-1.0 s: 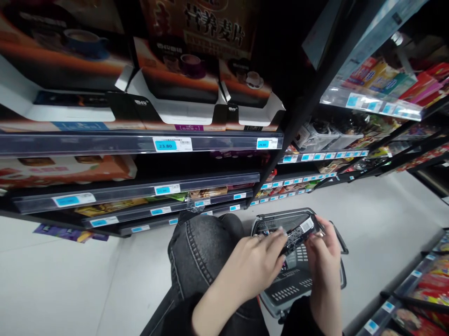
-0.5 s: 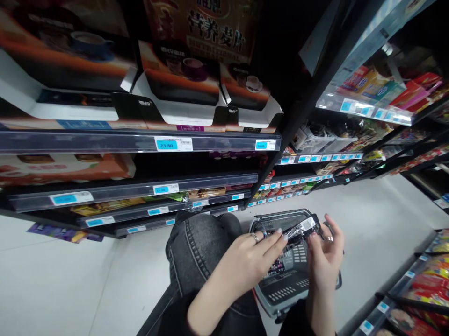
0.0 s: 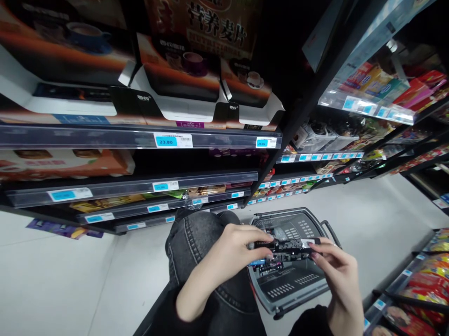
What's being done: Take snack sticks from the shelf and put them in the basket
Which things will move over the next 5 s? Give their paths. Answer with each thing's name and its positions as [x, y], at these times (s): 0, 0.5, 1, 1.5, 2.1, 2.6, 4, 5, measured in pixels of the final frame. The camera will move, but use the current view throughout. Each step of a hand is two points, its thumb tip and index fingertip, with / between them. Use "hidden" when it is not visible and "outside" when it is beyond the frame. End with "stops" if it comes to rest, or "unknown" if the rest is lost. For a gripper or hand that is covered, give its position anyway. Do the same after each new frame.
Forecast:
black and blue stick sachet: [282, 246] [271, 246] [269, 240] [273, 247] [279, 265] [292, 264] [269, 245] [263, 223]
left hand: [274, 254]/[277, 244] [250, 229]/[250, 226] [243, 223]/[245, 221] [259, 248]/[263, 247] [254, 280]/[263, 262] [295, 284]/[271, 289] [264, 229]/[265, 238] [225, 204]/[223, 209]
right hand: [311, 255]/[311, 249] [305, 260]/[303, 257] [308, 248]/[307, 252] [301, 252]/[298, 248] [304, 257]/[314, 238] [305, 252]/[303, 241] [268, 260]/[270, 228] [296, 246]/[291, 236]

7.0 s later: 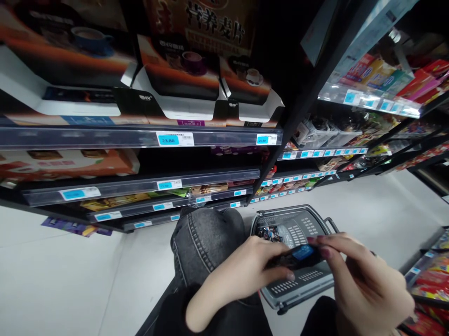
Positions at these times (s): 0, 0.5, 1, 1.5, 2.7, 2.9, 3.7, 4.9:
black and blue stick sachet: [289, 259] [286, 256] [286, 254] [291, 236] [295, 234] [297, 241] [306, 226] [270, 222]
left hand: [295, 277]/[288, 272] [292, 279]/[281, 277] [291, 275]/[277, 274] [288, 277]/[280, 265] [287, 287]/[293, 252] [282, 291]/[294, 261] [276, 242]/[277, 227] [222, 196]/[232, 180]
right hand: [322, 248]/[318, 246] [297, 237]/[303, 209] [309, 217]/[308, 213] [316, 204]/[317, 200] [304, 224]/[317, 211] [317, 216]/[319, 212] [350, 219]/[350, 222] [317, 252]/[317, 251]

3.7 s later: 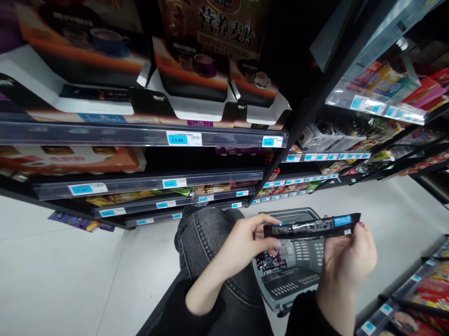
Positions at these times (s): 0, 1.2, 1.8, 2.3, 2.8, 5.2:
black and blue stick sachet: [311, 228] [278, 223] [286, 224] [304, 251] [293, 248] hidden
left hand: [283, 243]/[283, 228] [232, 196]/[240, 181] [256, 210]/[259, 201] [280, 270]/[285, 234] [274, 247]/[280, 246] [116, 105]/[117, 96]
right hand: [355, 222]/[356, 226] [323, 254]/[323, 253] [317, 236]/[330, 224] [332, 243]/[346, 230] [326, 247]/[326, 242] unknown

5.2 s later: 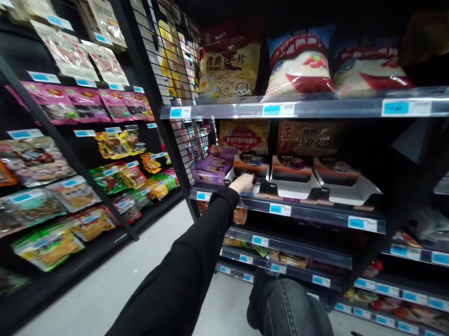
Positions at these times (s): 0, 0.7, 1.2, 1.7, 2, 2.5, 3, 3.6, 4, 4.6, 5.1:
black and blue stick sachet: hidden [245, 162] [378, 289] outside outside outside outside outside outside [374, 335] [370, 320]
left hand: [253, 183]/[253, 178] [251, 149]/[250, 155] [402, 307]/[393, 279] outside outside outside outside outside [374, 321]/[372, 328] [367, 315]/[367, 325] [363, 306]/[363, 303]

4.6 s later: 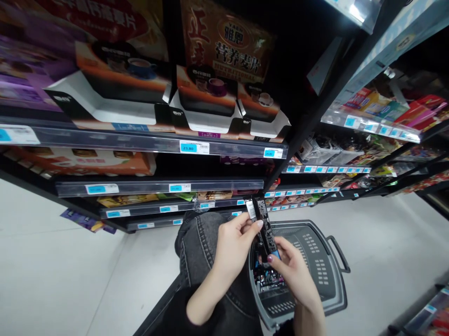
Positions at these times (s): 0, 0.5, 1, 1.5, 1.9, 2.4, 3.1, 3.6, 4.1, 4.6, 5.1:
black and blue stick sachet: [264, 233] [263, 226] [264, 217] [267, 224] [268, 224] [254, 226] [286, 230] [295, 235] [302, 258] [296, 254] [305, 268]
left hand: [262, 223]/[261, 229] [260, 218]/[261, 216] [258, 216]/[255, 210] [272, 230]/[267, 222] [271, 225]/[271, 229] [232, 203]/[247, 208] [250, 210]/[258, 218] [261, 221]/[262, 221] [290, 284]/[285, 274] [291, 271]/[290, 275] [291, 307]/[289, 289]
right hand: [266, 255]/[264, 243] [272, 251]/[267, 240] [284, 239]/[282, 234] [284, 243]/[287, 238] [283, 240]/[287, 237] [271, 246]/[275, 238] [319, 247]/[313, 247] [336, 250]/[327, 244] [327, 252]/[335, 246] [317, 247]/[329, 236] [338, 252]/[337, 253]

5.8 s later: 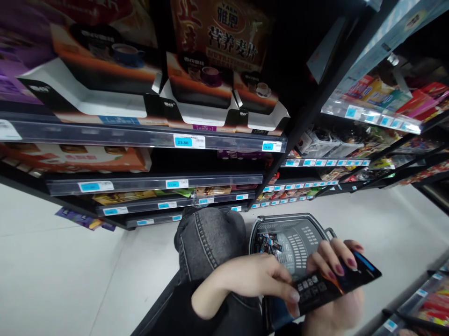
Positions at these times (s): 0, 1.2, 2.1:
black and blue stick sachet: [319, 287] [304, 246] [287, 235]
left hand: [302, 299]/[290, 314] [275, 243]/[275, 232] [258, 210]/[261, 214]
right hand: [354, 252]/[354, 251] [333, 245]/[332, 248] [314, 252]/[312, 248]

